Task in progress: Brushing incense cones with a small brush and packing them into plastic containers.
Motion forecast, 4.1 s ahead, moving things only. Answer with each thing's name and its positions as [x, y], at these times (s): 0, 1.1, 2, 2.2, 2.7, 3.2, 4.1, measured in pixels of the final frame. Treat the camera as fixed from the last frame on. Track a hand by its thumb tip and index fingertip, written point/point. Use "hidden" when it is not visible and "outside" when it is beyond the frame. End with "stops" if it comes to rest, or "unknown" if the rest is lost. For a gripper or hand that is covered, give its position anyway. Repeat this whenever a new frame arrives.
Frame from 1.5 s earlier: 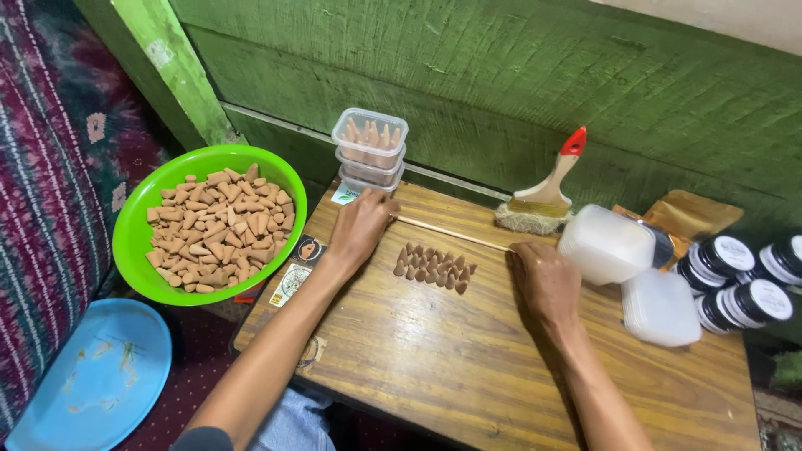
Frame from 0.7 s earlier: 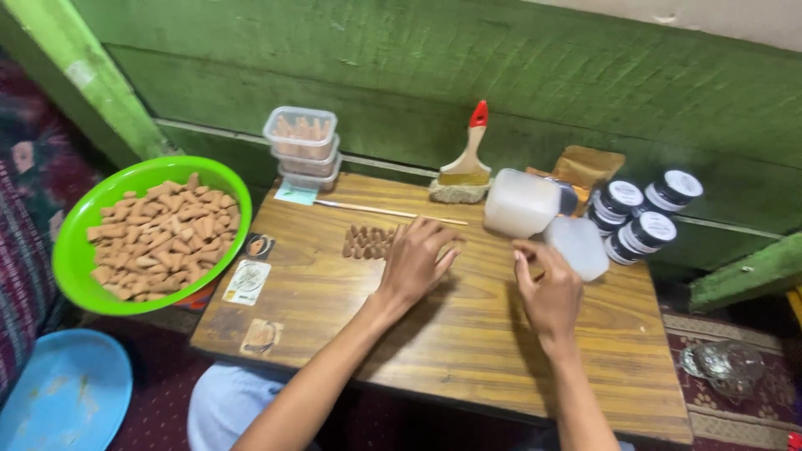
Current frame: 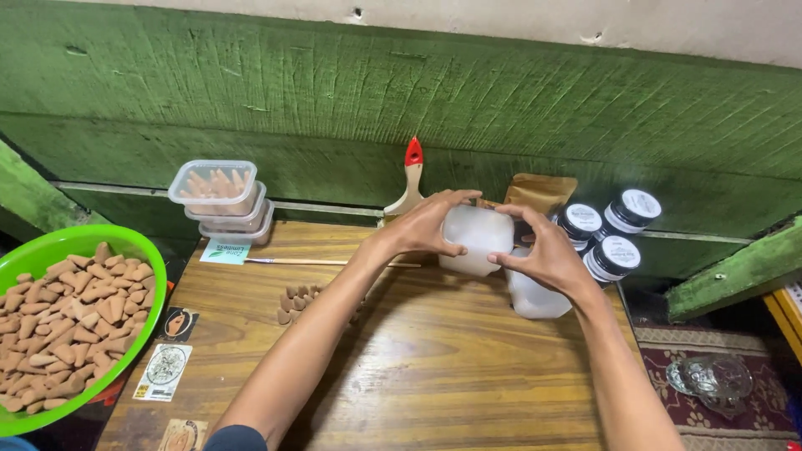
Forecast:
clear plastic container: [479, 234] [487, 216] [337, 381] [331, 390] stops
left hand: [462, 252]/[476, 196] [469, 240]/[477, 160] [286, 449]/[280, 355] outside/[276, 370] outside/[279, 372] stops
right hand: [494, 261]/[499, 210] [497, 250]/[512, 177] [337, 436]/[330, 368] [332, 448]/[323, 377] outside/[324, 378] outside/[330, 373] outside/[332, 371]

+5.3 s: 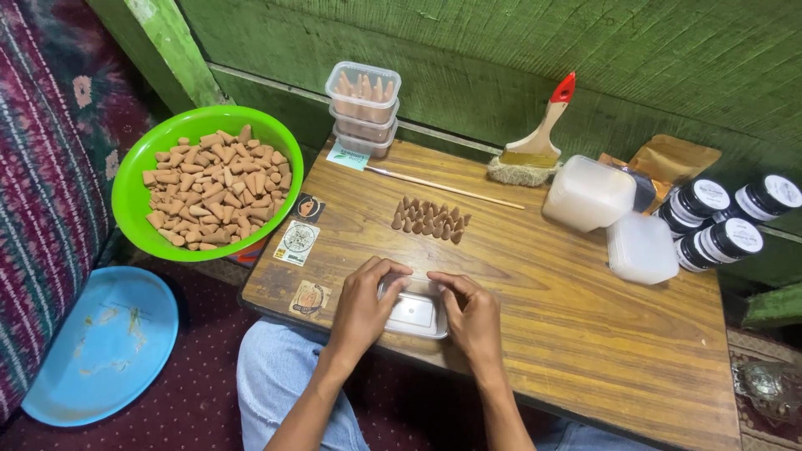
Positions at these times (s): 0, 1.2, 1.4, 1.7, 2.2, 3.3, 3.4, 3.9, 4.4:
clear plastic container: [416, 308] [426, 304] [426, 302] [427, 306] [425, 303] [426, 299] [426, 300] [423, 306] [432, 305]
left hand: [401, 285]/[409, 277] [395, 330]/[391, 326] [398, 331]/[384, 324] [402, 328]/[395, 289] [399, 328]/[414, 302] [400, 324]/[392, 315] [398, 325]/[388, 315] [394, 333]/[402, 258] [405, 339]/[403, 256]
right hand: [442, 293]/[426, 278] [439, 343]/[449, 338] [436, 338]/[457, 334] [432, 337]/[447, 296] [427, 331]/[437, 299] [430, 333]/[449, 332] [430, 333]/[451, 333] [437, 339]/[445, 287] [433, 345]/[448, 279]

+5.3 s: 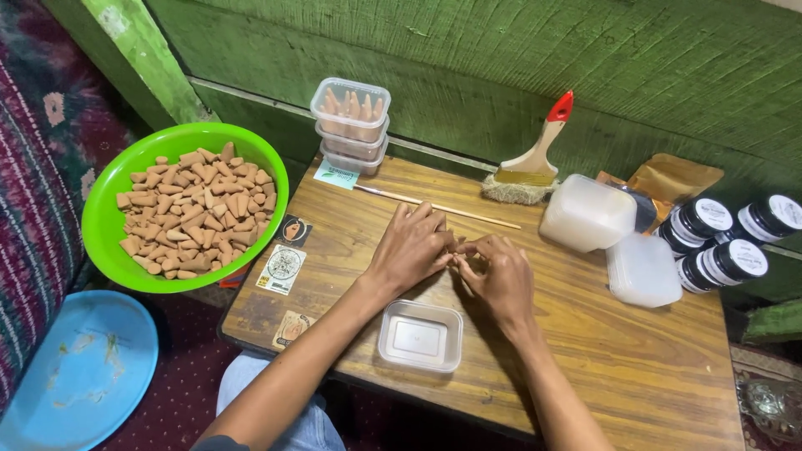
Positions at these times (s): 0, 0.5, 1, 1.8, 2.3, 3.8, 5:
brown incense cone: [454, 258] [460, 263] [441, 325] stops
brown incense cone: [435, 258] [435, 258] [435, 258] [435, 258] [442, 253] [436, 323] [434, 322]
left hand: [447, 255]/[445, 249] [452, 260]/[451, 255] [435, 325]/[430, 316] [436, 327]/[429, 317] [430, 250]/[430, 239] [428, 315]/[426, 312] [424, 311]/[423, 308]
right hand: [460, 265]/[462, 255] [470, 272]/[468, 263] [456, 337]/[453, 330] [451, 339]/[454, 323] [456, 261]/[455, 252] [449, 329]/[445, 325] [453, 327]/[448, 322]

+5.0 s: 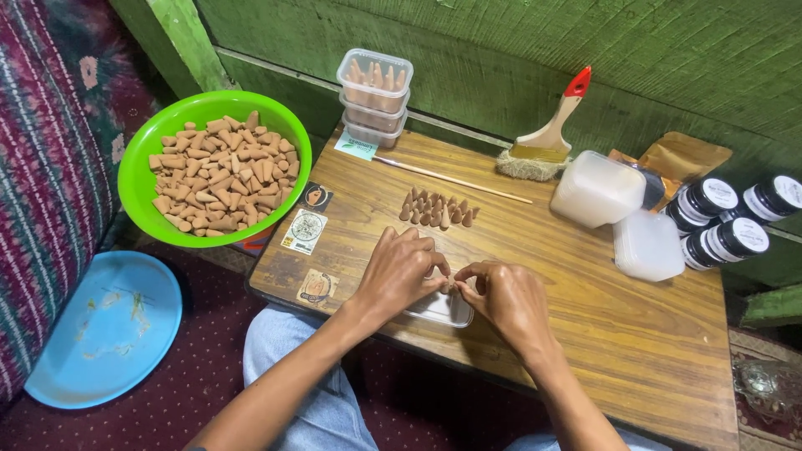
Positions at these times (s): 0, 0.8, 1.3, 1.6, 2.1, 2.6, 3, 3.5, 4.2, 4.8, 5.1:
brown incense cone: [445, 220] [443, 221] [445, 223] [446, 225] [452, 236] [436, 284] stops
left hand: [439, 277]/[438, 274] [434, 221]/[436, 206] [433, 226]/[435, 207] [438, 227]/[440, 210] [444, 236]/[435, 232] [428, 284]/[426, 277] [424, 283]/[423, 278] [425, 282]/[418, 278] [426, 281]/[419, 282] [418, 282]/[415, 280] [422, 274]/[420, 276]
right hand: [466, 291]/[462, 288] [452, 225]/[449, 211] [457, 234]/[458, 221] [463, 234]/[459, 224] [468, 246]/[466, 236] [450, 288]/[447, 285] [447, 287]/[443, 285] [458, 289]/[457, 280] [463, 290]/[463, 281] [459, 288]/[457, 285] [458, 284]/[454, 279]

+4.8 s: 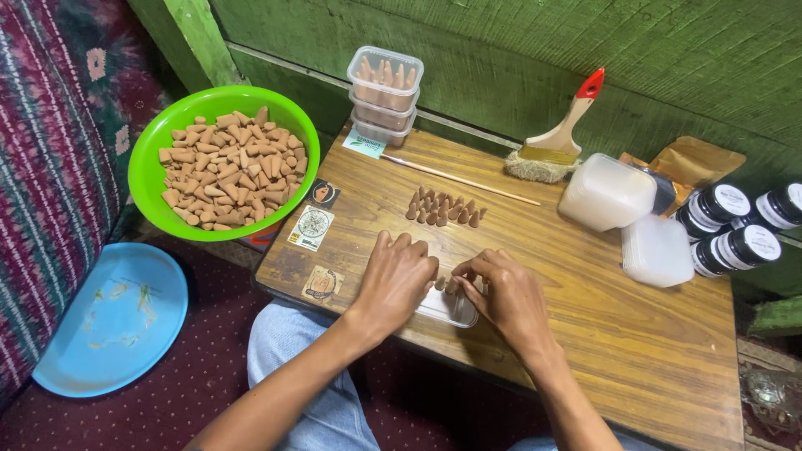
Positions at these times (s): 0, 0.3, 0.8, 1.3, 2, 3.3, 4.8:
brown incense cone: [441, 220] [441, 220] [448, 220] [449, 218] [437, 275] [433, 277] [427, 277]
brown incense cone: [431, 218] [431, 218] [431, 218] [431, 218] [431, 218] [431, 218] [433, 260]
left hand: [426, 278]/[423, 276] [430, 271]/[428, 272] [438, 221]/[439, 207] [442, 220]/[441, 212] [428, 277]/[423, 274] [427, 277]/[420, 270] [422, 261]/[421, 257]
right hand: [467, 285]/[465, 282] [466, 281]/[462, 276] [460, 227]/[457, 218] [461, 223]/[462, 221] [452, 284]/[444, 281] [456, 280]/[450, 273] [450, 270]/[443, 263]

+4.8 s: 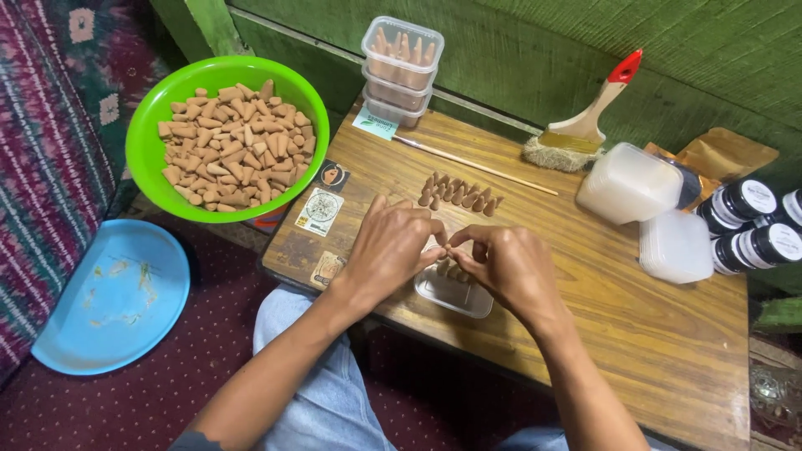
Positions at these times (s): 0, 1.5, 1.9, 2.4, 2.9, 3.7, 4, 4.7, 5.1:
brown incense cone: [446, 248] [426, 261] stops
brown incense cone: [434, 203] [434, 203] [434, 203] [434, 203] [437, 197] [477, 282] [473, 283] [471, 282] hidden
left hand: [435, 248]/[434, 244] [418, 304]/[434, 240] [420, 303]/[431, 240] [421, 202]/[424, 190] [430, 199]/[429, 188] [465, 280]/[464, 272] [465, 280]/[460, 271] [464, 278]/[459, 271] [431, 240]/[433, 236]
right hand: [464, 259]/[457, 252] [460, 321]/[462, 242] [464, 323]/[464, 246] [461, 215]/[457, 205] [447, 211]/[444, 204] [494, 290]/[487, 285] [488, 289]/[483, 289] [491, 285]/[486, 284] [475, 260]/[469, 252]

